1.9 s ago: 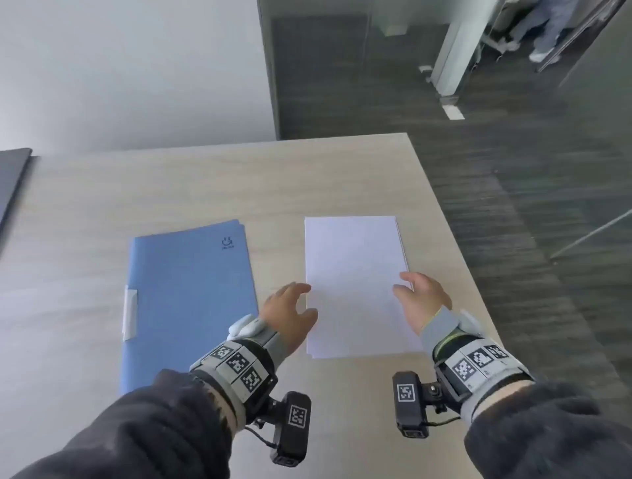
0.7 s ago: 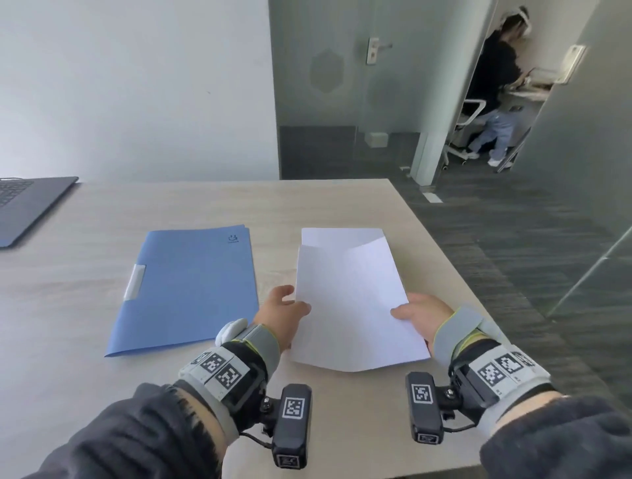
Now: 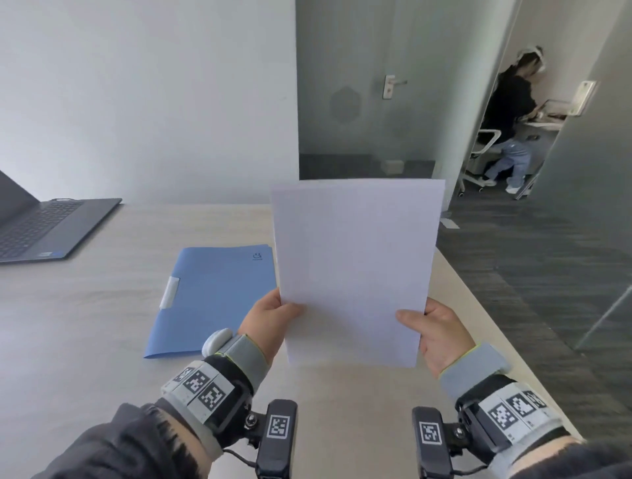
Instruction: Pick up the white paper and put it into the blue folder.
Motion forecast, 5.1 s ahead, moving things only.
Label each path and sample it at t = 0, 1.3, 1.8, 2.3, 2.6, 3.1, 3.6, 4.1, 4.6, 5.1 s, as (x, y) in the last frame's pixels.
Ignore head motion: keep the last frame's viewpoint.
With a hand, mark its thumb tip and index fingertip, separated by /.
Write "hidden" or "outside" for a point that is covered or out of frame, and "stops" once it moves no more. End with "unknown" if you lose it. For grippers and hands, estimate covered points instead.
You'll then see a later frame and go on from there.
white paper stack: (355, 274) (334, 300) (299, 311) (274, 327) (273, 328) (270, 329) (283, 318) (350, 290) (364, 295) (272, 331)
blue folder with white clip: (215, 298) (229, 304) (258, 394) (261, 413) (260, 421) (255, 424) (246, 417) (262, 360) (238, 353) (179, 330)
left hand: (304, 309)/(316, 294) (238, 352)/(241, 332) (190, 343)/(202, 336) (209, 357)/(207, 334) (201, 366)/(204, 333) (158, 345)/(167, 336) (205, 381)/(214, 347) (237, 439)/(244, 364) (186, 348)/(198, 339) (154, 345)/(171, 339)
right hand: (397, 317)/(391, 307) (352, 331)/(348, 323) (323, 336)/(320, 329) (302, 351)/(299, 344) (301, 352)/(298, 342) (300, 352)/(298, 347) (306, 345)/(303, 338) (357, 323)/(357, 316) (359, 325)/(365, 325) (291, 352)/(295, 348)

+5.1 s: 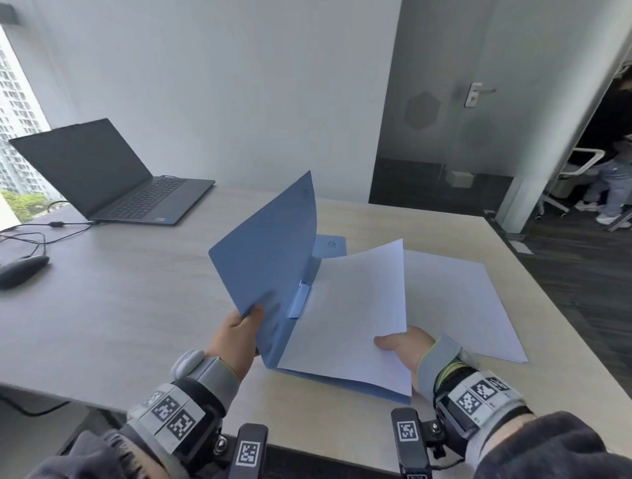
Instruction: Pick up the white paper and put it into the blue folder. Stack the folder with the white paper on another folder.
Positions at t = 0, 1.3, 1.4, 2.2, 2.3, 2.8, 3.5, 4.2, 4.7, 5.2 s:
blue folder with white clip: (286, 296) (288, 292) (288, 293) (289, 292) (288, 292) (292, 289) (360, 323) (354, 317) (369, 320) (370, 326)
left hand: (262, 306)/(276, 304) (270, 309)/(283, 306) (270, 309)/(284, 306) (271, 311)/(286, 307) (271, 310)/(285, 308) (283, 309)/(293, 312) (315, 327)/(308, 303) (293, 333)/(290, 307) (298, 319)/(297, 305) (304, 306)/(285, 292)
right hand: (372, 339)/(374, 337) (370, 319)/(373, 322) (373, 316)/(375, 321) (390, 324)/(386, 325) (390, 325)/(386, 325) (390, 320)/(400, 329) (418, 335)/(411, 338) (413, 327)/(404, 335) (414, 338)/(402, 321) (414, 336)/(400, 317)

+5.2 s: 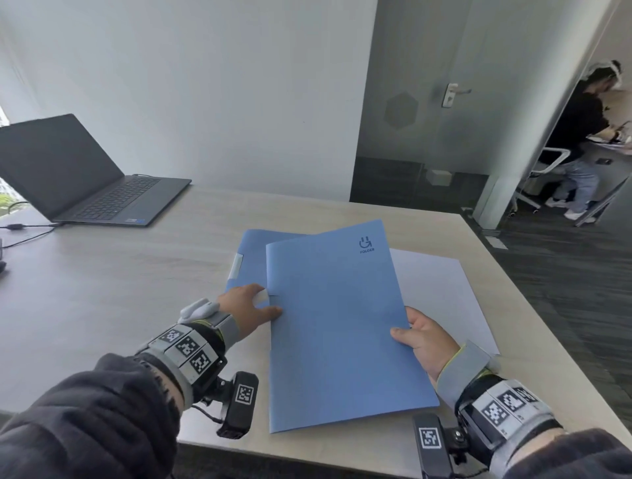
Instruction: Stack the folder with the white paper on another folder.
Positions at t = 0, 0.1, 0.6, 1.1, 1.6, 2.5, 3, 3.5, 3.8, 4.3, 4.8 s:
blue folder with white clip: (343, 326) (343, 327) (341, 325) (336, 327) (328, 339) (330, 318) (317, 382) stops
blue folder with white clip: (252, 262) (252, 262) (252, 262) (252, 262) (272, 267) (187, 234) (259, 282) (317, 307) (323, 309) (320, 316) (285, 313)
left hand: (281, 307)/(263, 292) (279, 308)/(261, 297) (289, 319)/(286, 302) (287, 320)/(285, 307) (242, 290)/(216, 271) (184, 254)/(179, 247) (248, 299)/(248, 288) (312, 335)/(292, 294) (320, 369)/(313, 322) (263, 316)/(272, 302) (235, 331)/(240, 307)
right hand: (390, 333)/(377, 315) (391, 333)/(378, 315) (389, 334)/(377, 316) (384, 341)/(373, 322) (381, 350)/(366, 336) (389, 328)/(385, 314) (369, 296)/(361, 304) (383, 325)/(376, 326) (382, 318)/(370, 327) (379, 334)/(372, 317) (370, 344)/(361, 327)

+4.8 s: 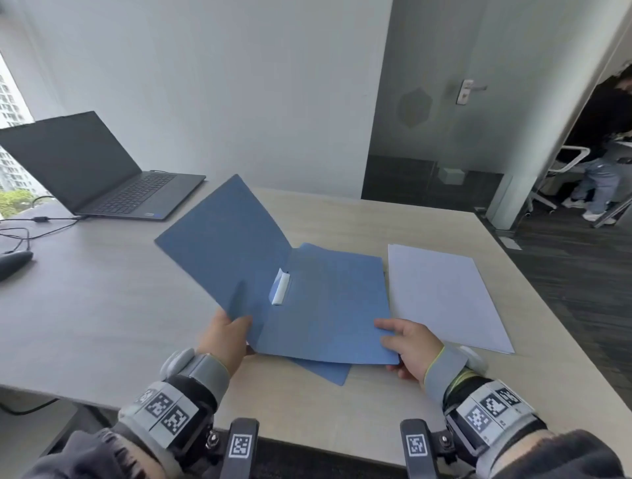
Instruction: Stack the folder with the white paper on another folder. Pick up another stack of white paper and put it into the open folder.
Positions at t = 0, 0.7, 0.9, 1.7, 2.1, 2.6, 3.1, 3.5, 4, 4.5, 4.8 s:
white paper stack: (443, 295) (443, 295) (443, 295) (443, 295) (443, 295) (443, 295) (443, 295) (443, 295) (443, 295) (472, 311) (528, 342)
blue folder with white clip: (311, 296) (334, 308) (334, 301) (345, 302) (344, 298) (330, 302) (315, 295) (318, 296) (322, 293) stops
left hand: (250, 322)/(255, 299) (279, 306)/(279, 298) (287, 307)/(278, 287) (238, 282)/(227, 275) (331, 361)/(323, 314) (261, 307)/(269, 295) (242, 306)/(282, 362) (297, 300)/(323, 329) (395, 309)/(401, 300) (435, 343)/(420, 330) (486, 364)/(471, 344)
right hand: (382, 339)/(373, 322) (390, 343)/(382, 323) (388, 337)/(383, 318) (405, 337)/(396, 314) (392, 333)/(386, 317) (389, 331)/(386, 313) (396, 327)/(399, 302) (396, 320)/(394, 301) (441, 328)/(432, 324) (503, 349)/(493, 350) (589, 384)/(598, 380)

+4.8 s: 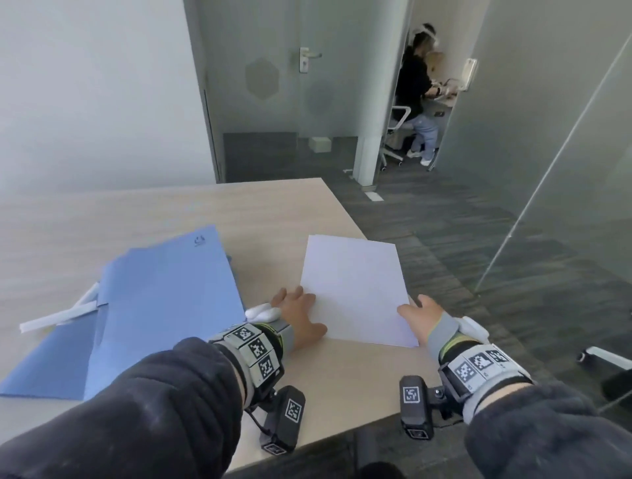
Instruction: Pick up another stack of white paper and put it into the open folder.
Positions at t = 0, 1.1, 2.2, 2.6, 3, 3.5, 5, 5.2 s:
white paper stack: (355, 289) (336, 230) (332, 251) (332, 253) (330, 262) (330, 264) (236, 275) (239, 264)
blue folder with white clip: (170, 311) (170, 311) (170, 311) (170, 311) (170, 311) (170, 311) (179, 333) (185, 325)
left hand: (320, 324)/(311, 308) (268, 261)/(279, 259) (263, 316)/(263, 325) (270, 247)/(271, 231) (268, 174)/(276, 185) (257, 158)/(268, 174) (161, 398)/(143, 329) (161, 400)/(149, 341)
right hand: (398, 309)/(409, 301) (366, 287)/(362, 267) (353, 301)/(344, 289) (356, 299)/(352, 291) (360, 278)/(354, 271) (357, 287)/(354, 275) (258, 311)/(255, 305) (257, 301)/(258, 296)

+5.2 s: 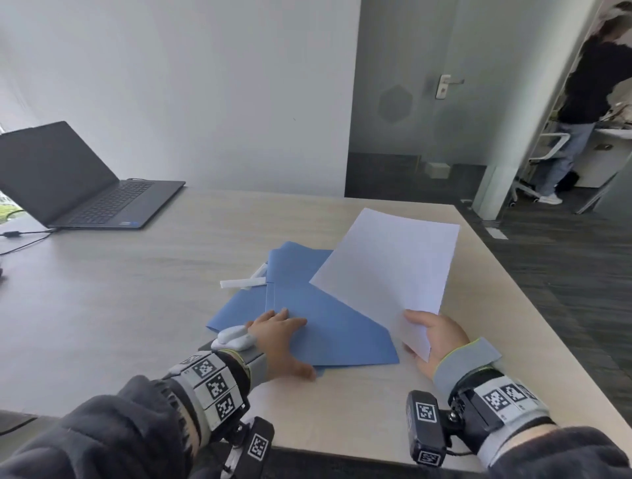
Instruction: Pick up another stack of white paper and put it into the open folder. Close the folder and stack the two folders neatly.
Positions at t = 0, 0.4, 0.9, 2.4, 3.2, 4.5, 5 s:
white paper stack: (395, 274) (440, 265) (340, 295) (324, 300) (325, 310) hidden hidden
blue folder with white clip: (324, 316) (317, 308) (271, 281) (266, 279) (274, 282) (332, 311) (333, 299)
left hand: (317, 373)/(306, 321) (258, 319)/(265, 283) (250, 311)/(259, 303) (242, 317)/(245, 327) (254, 315)/(260, 325) (284, 318)/(277, 292) (281, 315)/(273, 284)
right hand: (404, 313)/(405, 308) (427, 302)/(427, 300) (366, 326)/(364, 322) (352, 325)/(348, 322) (351, 301)/(356, 326) (394, 328)/(385, 324) (389, 314)/(377, 318)

